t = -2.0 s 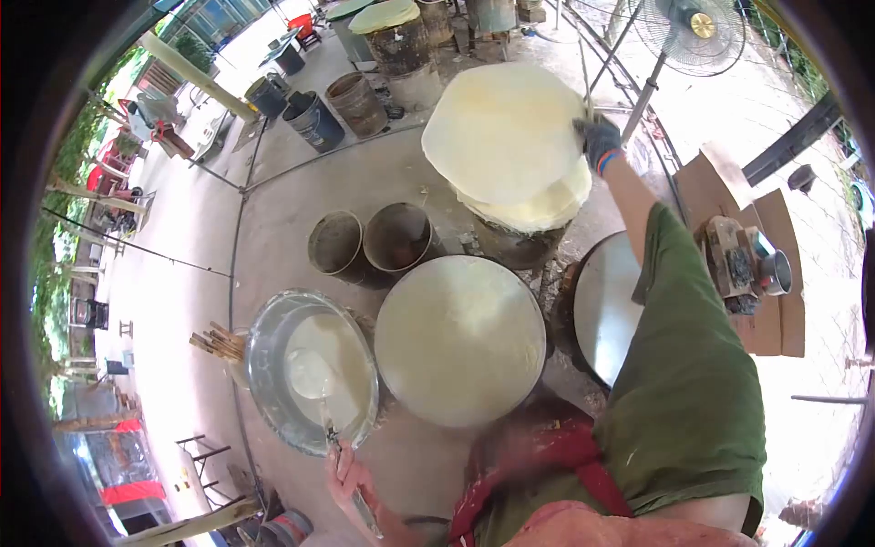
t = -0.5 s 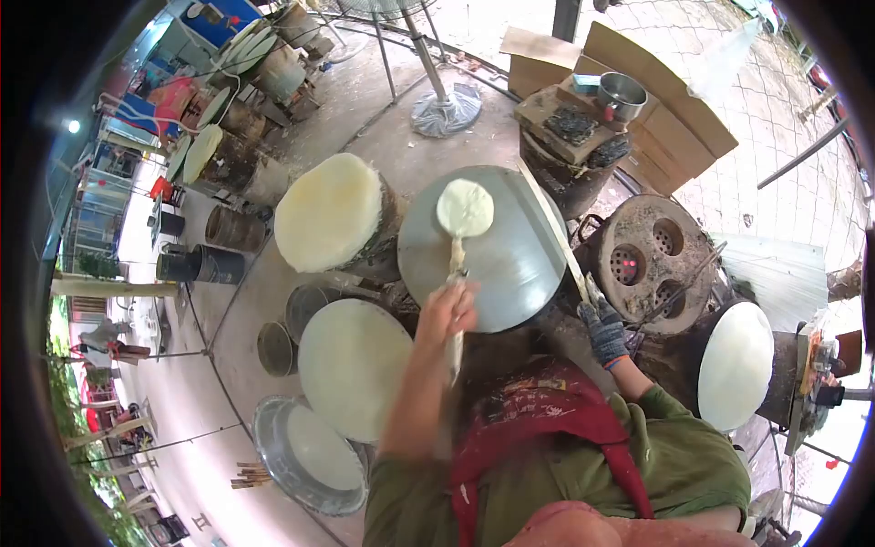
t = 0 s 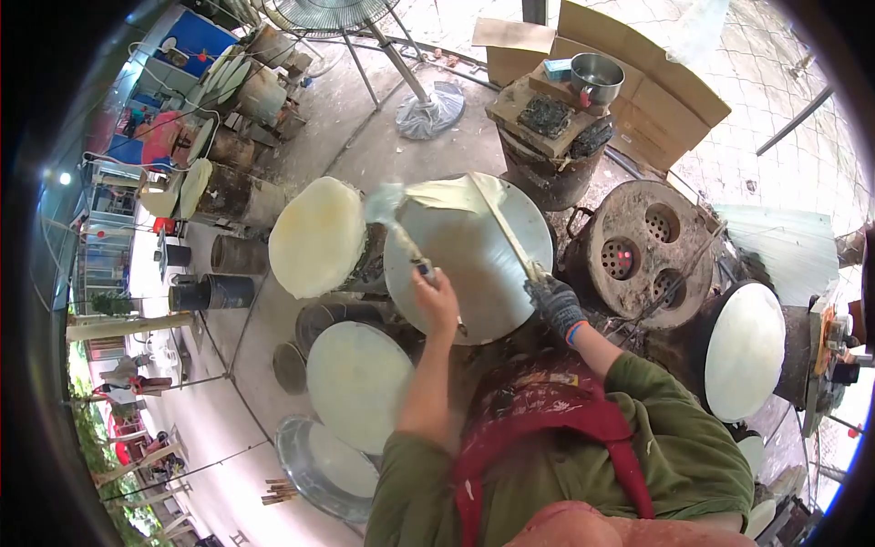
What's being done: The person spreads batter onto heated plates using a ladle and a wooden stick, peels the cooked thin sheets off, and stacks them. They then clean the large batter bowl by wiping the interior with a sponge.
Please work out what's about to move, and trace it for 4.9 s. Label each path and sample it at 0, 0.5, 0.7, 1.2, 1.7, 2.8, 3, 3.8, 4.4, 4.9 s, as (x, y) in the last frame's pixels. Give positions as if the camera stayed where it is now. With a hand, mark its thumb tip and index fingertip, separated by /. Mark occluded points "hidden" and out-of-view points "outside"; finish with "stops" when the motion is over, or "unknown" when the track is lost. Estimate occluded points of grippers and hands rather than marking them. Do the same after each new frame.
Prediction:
metal ladle: (403, 238) (352, 311) (346, 343) (351, 363) (366, 378) (441, 367) (436, 369) (367, 406) (403, 409) (395, 426)
long flat wooden stick: (505, 228) (469, 241) (462, 245) (456, 241) (452, 222) (480, 309) (488, 292) (467, 300) (505, 294) (464, 189)
left hand: (437, 270)/(416, 266) (375, 351)/(383, 350) (369, 376)/(376, 377) (378, 388)/(383, 395) (394, 401)/(400, 410) (448, 407)/(444, 408) (435, 409)/(434, 408) (395, 439)/(400, 437) (436, 440)/(442, 437) (433, 454)/(436, 454)
right hand: (533, 287)/(534, 283) (509, 287)/(510, 283) (504, 287)/(506, 289) (511, 250)/(510, 260) (504, 235)/(508, 242) (543, 299)/(540, 296) (526, 346)/(513, 343) (513, 352)/(513, 346) (549, 327)/(553, 320) (518, 203)/(527, 193)

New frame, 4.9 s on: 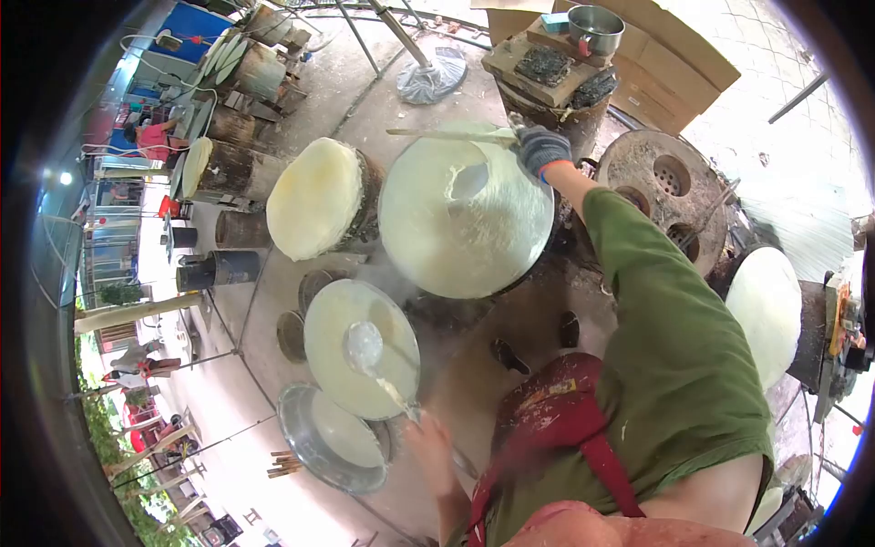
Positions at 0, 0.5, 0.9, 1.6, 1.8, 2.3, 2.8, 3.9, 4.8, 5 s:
metal ladle: (384, 384) (377, 362) (391, 352) (428, 247) (433, 282) (384, 315) (611, 379) (699, 375) (735, 384) (726, 435)
long flat wooden stick: (457, 134) (513, 221) (513, 211) (539, 212) (476, 259) (475, 300) (729, 444) (836, 303) hidden hidden
thin round cooked sheet: (764, 312) (764, 312) (764, 312) (764, 312) (764, 312) (764, 312) (764, 312) (773, 333) (755, 521) outside
left hand: (424, 415)/(428, 416) (409, 394)/(419, 393) (427, 382)/(434, 383) (439, 259)/(445, 264) (447, 288)/(451, 294) (379, 349)/(386, 351) (569, 392)/(585, 410) (670, 407)/(685, 413) (712, 400)/(714, 409) (700, 455)/(704, 458)
right hand: (515, 146)/(524, 137) (565, 258)/(560, 258) (576, 245)/(571, 240) (573, 278)/(571, 260) (533, 313)/(531, 308) (510, 351)/(517, 337) (683, 484)/(691, 482) (809, 368)/(818, 362) unknown

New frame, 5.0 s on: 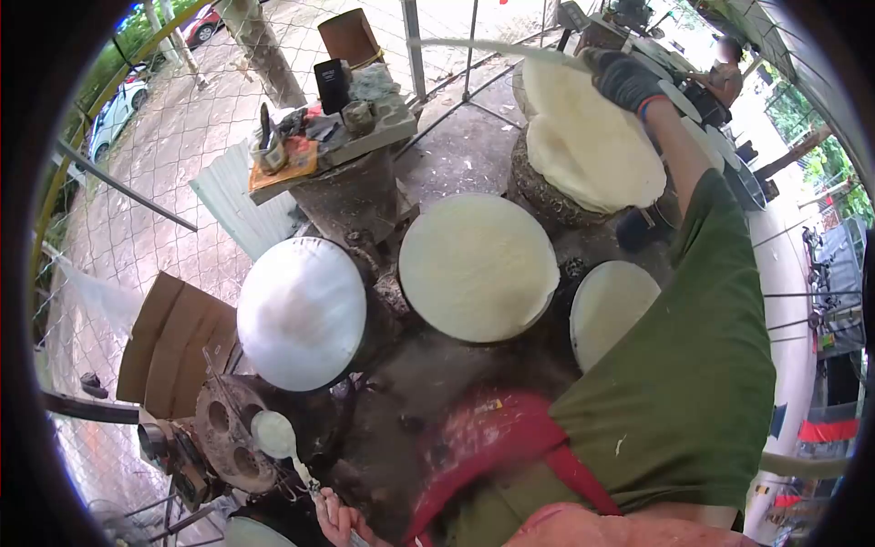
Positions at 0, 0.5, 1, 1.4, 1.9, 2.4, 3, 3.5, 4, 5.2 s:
metal ladle: (301, 469) (383, 513) outside outside outside outside outside outside outside (282, 299)
long flat wooden stick: (500, 46) (530, 173) (402, 395) outside outside outside outside outside (327, 489) (335, 275)
thin round cooked sheet: (585, 120) (577, 159) stops
left hand: (312, 506)/(321, 494) (411, 546)/(413, 541) outside outside outside outside outside outside outside (289, 315)/(281, 315)
right hand: (592, 77)/(586, 63) (580, 183)/(574, 173) (490, 386)/(477, 372) outside outside outside outside outside (401, 497)/(393, 487) (366, 320)/(374, 314)

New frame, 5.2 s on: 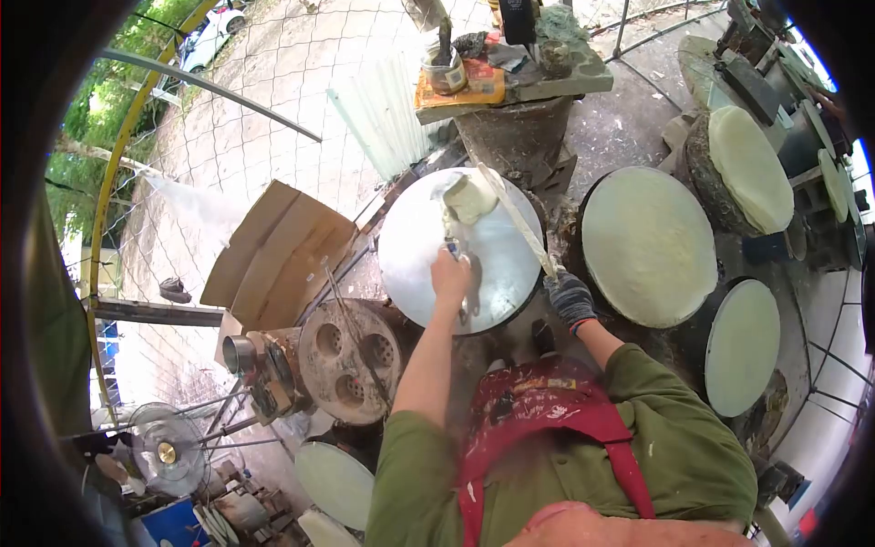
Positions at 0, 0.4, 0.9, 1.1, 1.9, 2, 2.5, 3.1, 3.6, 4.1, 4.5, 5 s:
metal ladle: (455, 235) (336, 250) (354, 319) (357, 333) (381, 361) (383, 365) (371, 311) (446, 356) (341, 400) (370, 409) (402, 404) (418, 385)
long flat wooden stick: (518, 220) (502, 220) (471, 246) (485, 221) (462, 214) (442, 248) (456, 256) (501, 263) (440, 303) (472, 275) (490, 256) (479, 204)
left hand: (463, 255)/(450, 253) (379, 284)/(372, 279) (373, 349)/(377, 350) (383, 361)/(387, 362) (407, 380)/(413, 384) (409, 385)/(415, 389) (390, 338)/(388, 344) (447, 399)/(443, 395) (363, 430)/(367, 425) (399, 435)/(404, 432) (435, 428)/(441, 425) (446, 408)/(453, 408)
right hand: (545, 277)/(552, 271) (522, 283)/(523, 265) (507, 274)/(503, 263) (526, 250)/(522, 240) (502, 223)/(503, 227) (502, 238)/(502, 239) (517, 227)/(512, 222) (547, 299)/(532, 289) (450, 338)/(460, 336) (509, 321)/(513, 315) (545, 296)/(549, 292) (530, 228)/(541, 223)

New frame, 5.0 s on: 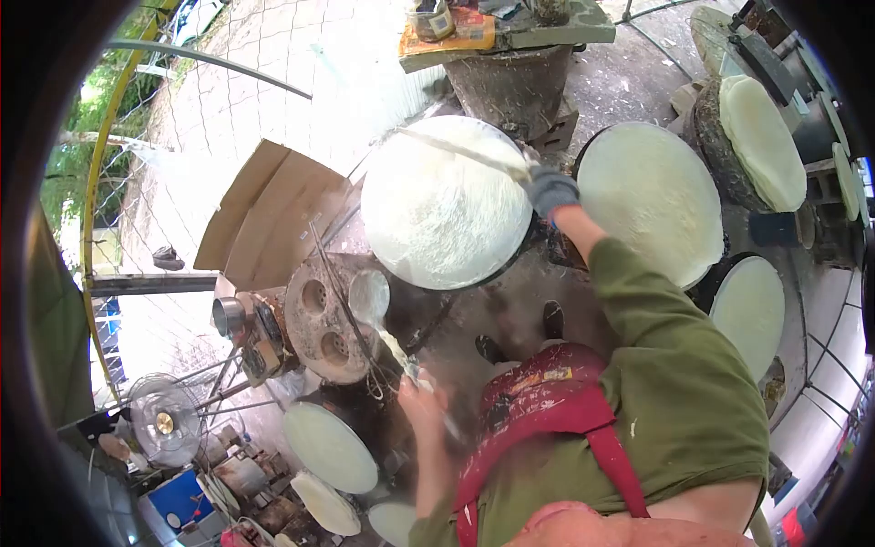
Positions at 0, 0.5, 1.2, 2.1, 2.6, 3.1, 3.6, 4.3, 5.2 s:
metal ladle: (391, 343) (411, 309) (415, 253) (384, 275) (492, 276) (507, 215) (594, 181) (751, 208) (630, 121)
long flat wooden stick: (463, 152) (510, 200) (493, 239) (524, 277) (574, 176) (644, 113) (756, 142) (821, 176) (701, 212)
thin round cooked sheet: (649, 204) (649, 204) (649, 204) (649, 204) (650, 205) (684, 194) (766, 125) (756, 142) (763, 145)
left hand: (419, 369)/(428, 368) (435, 336)/(442, 338) (422, 268)/(430, 270) (362, 299)/(377, 303) (448, 320)/(484, 323) (468, 254)/(498, 265) (565, 212)/(588, 230) (744, 237)/(750, 249) (639, 178)/(632, 164)
right hand: (518, 178)/(531, 173) (549, 248)/(545, 245) (526, 284)/(522, 279) (548, 332)/(565, 304) (616, 243)/(628, 212) (692, 219)/(699, 201) unknown

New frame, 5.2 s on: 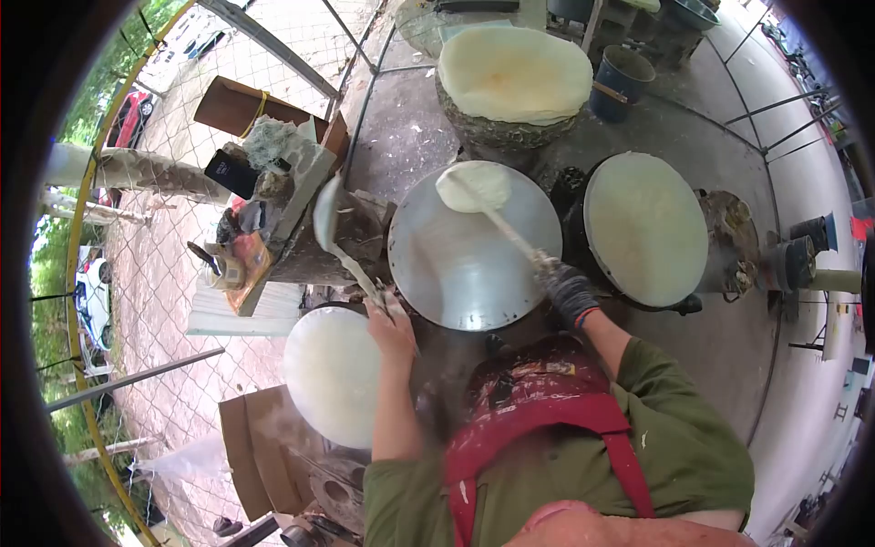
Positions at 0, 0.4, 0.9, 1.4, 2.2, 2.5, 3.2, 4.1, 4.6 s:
metal ladle: (350, 264) (369, 314) (396, 312) (406, 338) (396, 306) (423, 328) (384, 395) (452, 392) (468, 375)
long flat wooden stick: (496, 219) (511, 222) (478, 209) (464, 248) (482, 238) (476, 257) (441, 305) (532, 261) (504, 197)
left hand: (392, 295)/(383, 287) (403, 350)/(403, 347) (425, 351)/(426, 353) (439, 370)/(441, 372) (419, 334)/(414, 338) (440, 366)/(433, 368) (415, 433)/(418, 430) (485, 420)/(489, 421) (499, 404)/(504, 405)
right hand: (546, 270)/(545, 256) (542, 266)/(539, 253) (533, 242)/(527, 236) (528, 246)/(520, 239) (537, 215)/(531, 216) (539, 246)/(535, 241) (461, 339)/(465, 336) (568, 286)/(571, 279) (556, 222)/(560, 211)

